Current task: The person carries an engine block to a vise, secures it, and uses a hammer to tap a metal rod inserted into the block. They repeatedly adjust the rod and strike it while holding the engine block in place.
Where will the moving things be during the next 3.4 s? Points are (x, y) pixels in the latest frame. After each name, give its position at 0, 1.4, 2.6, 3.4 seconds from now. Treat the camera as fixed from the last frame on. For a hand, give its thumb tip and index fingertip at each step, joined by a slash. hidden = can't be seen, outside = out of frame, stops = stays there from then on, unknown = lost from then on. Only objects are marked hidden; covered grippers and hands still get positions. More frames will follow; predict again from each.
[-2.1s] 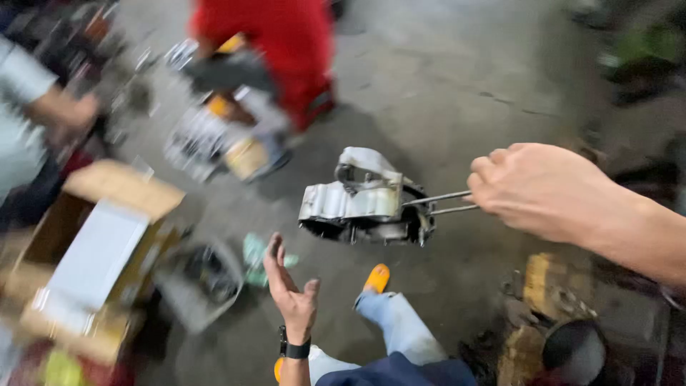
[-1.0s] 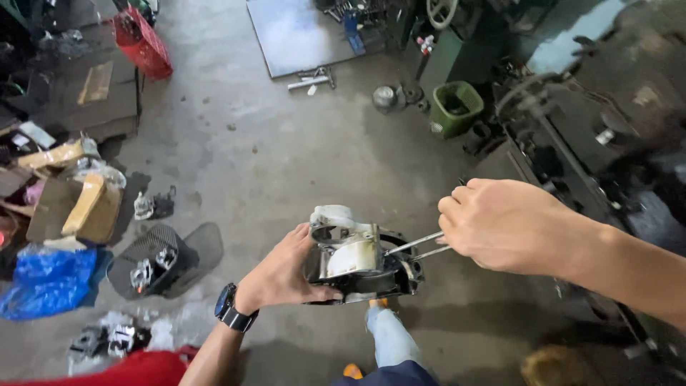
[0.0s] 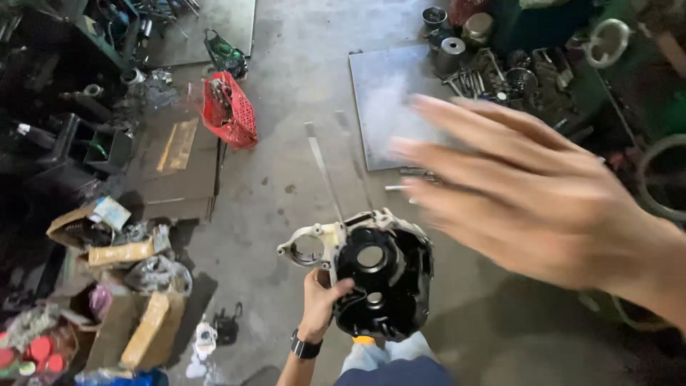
metal engine block with long studs: (370, 273) outside outside outside
left hand: (353, 288)/(346, 272) outside outside outside
right hand: (434, 215)/(417, 187) outside outside outside

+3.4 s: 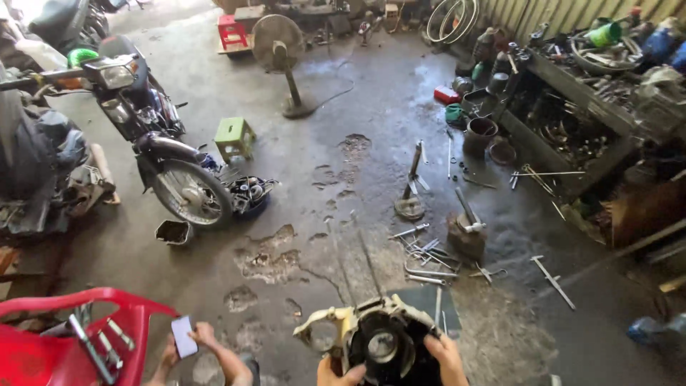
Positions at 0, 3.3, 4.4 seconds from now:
metal engine block with long studs: (375, 343) (236, 1) outside
green standing fan: (283, 56) (331, 85) (328, 128)
left hand: (357, 361)/(350, 339) (233, 4)/outside outside
right hand: (425, 336)/(414, 324) (318, 21)/(316, 30) (328, 13)/(329, 16)

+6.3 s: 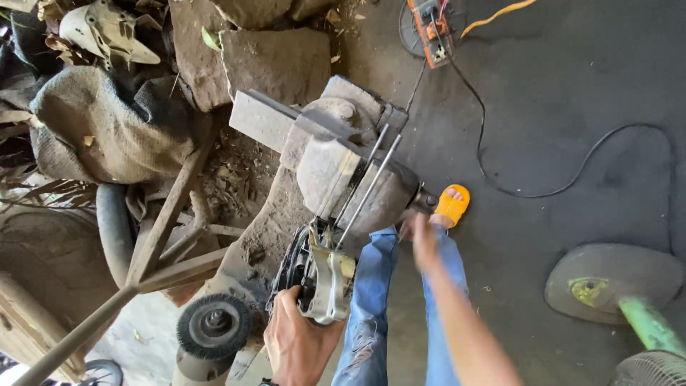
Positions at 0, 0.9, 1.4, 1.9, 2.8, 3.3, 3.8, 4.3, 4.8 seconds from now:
metal engine block with long studs: (318, 277) (316, 280) (313, 277) (305, 276) (307, 273) (306, 272) (305, 262) (299, 263) (295, 277)
metal vise handle: (413, 214) (394, 241) (427, 181) (390, 231) (403, 240) (398, 235) (403, 199) (398, 223) (394, 233)
left hand: (341, 313)/(296, 286) (342, 307)/(303, 288) (342, 307)/(298, 286) (333, 309)/(292, 285) (326, 310)/(288, 280) (322, 307)/(285, 281) (319, 297)/(286, 279) (324, 300)/(283, 272) (324, 302)/(293, 289)
right hand: (425, 210)/(407, 214) (410, 276)/(417, 241) (436, 168)/(439, 158) (392, 240)/(381, 251) (405, 258)/(390, 265) (391, 240)/(416, 230) (411, 209)/(399, 199) (404, 228)/(403, 218) (409, 208)/(411, 204)

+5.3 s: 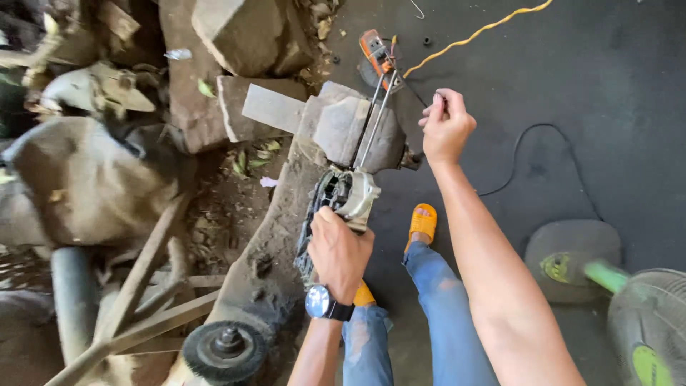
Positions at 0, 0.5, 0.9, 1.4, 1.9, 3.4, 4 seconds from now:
metal engine block with long studs: (341, 209) (353, 193) (334, 218) (318, 213) (336, 227) hidden hidden
metal vise handle: (422, 152) (411, 161) (411, 161) (411, 161) (411, 161) hidden hidden
left hand: (366, 229)/(339, 221) (366, 227)/(319, 195) (360, 226)/(305, 197) (332, 217)/(296, 189) (372, 233)/(332, 213) outside outside
right hand: (440, 102)/(439, 98) (400, 203)/(389, 203) (342, 217)/(326, 219) (359, 213)/(345, 217) (353, 215)/(342, 221) outside outside

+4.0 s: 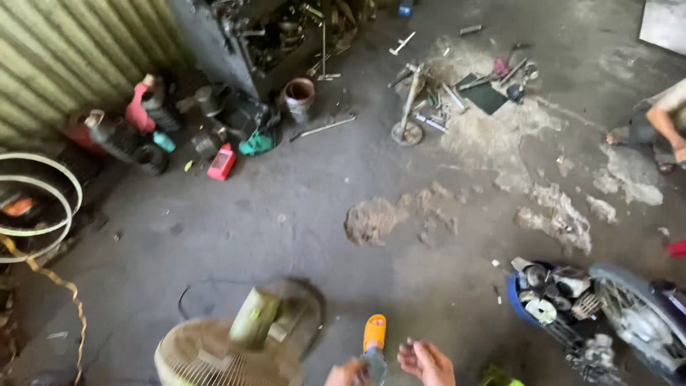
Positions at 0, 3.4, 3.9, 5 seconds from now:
ball-peen hammer: hidden (249, 146) (267, 290) outside
left hand: outside/(367, 375) (300, 174)/(300, 185) (362, 323)/(364, 334) outside
right hand: (423, 346)/(413, 344) (264, 134)/(263, 133) (281, 276)/(279, 274) outside

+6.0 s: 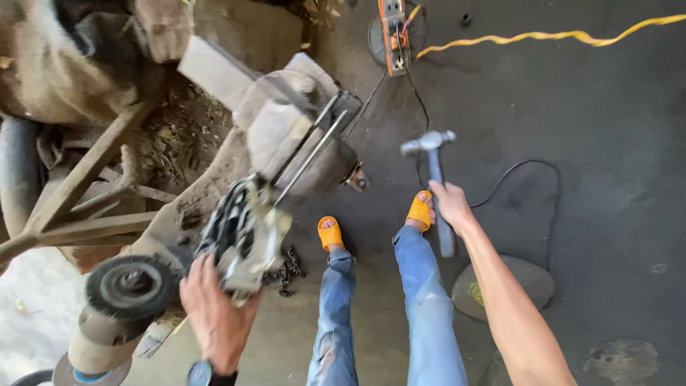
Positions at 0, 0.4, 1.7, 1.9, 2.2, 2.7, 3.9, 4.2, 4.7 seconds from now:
metal engine block with long studs: (244, 238) (243, 245) (209, 281) (210, 293) (238, 242) (254, 238) (243, 222) (247, 227) (200, 234)
ball-peen hammer: (436, 179) (434, 168) (502, 142) (506, 131) (494, 140) stops
left hand: (263, 291)/(208, 256) (254, 283)/(209, 255) (213, 298)/(178, 282) (214, 297)/(186, 278) (253, 291)/(206, 263) (247, 278)/(202, 230) (232, 259)/(189, 213) (229, 261)/(190, 209) (221, 267)/(205, 243)
right hand: (430, 186)/(426, 202) (427, 174)/(425, 185) (491, 165)/(508, 152) (494, 161)/(510, 149) (435, 186)/(435, 185) (280, 224)/(271, 225) (282, 216)/(249, 208) (285, 213)/(261, 205) (463, 203)/(463, 207)

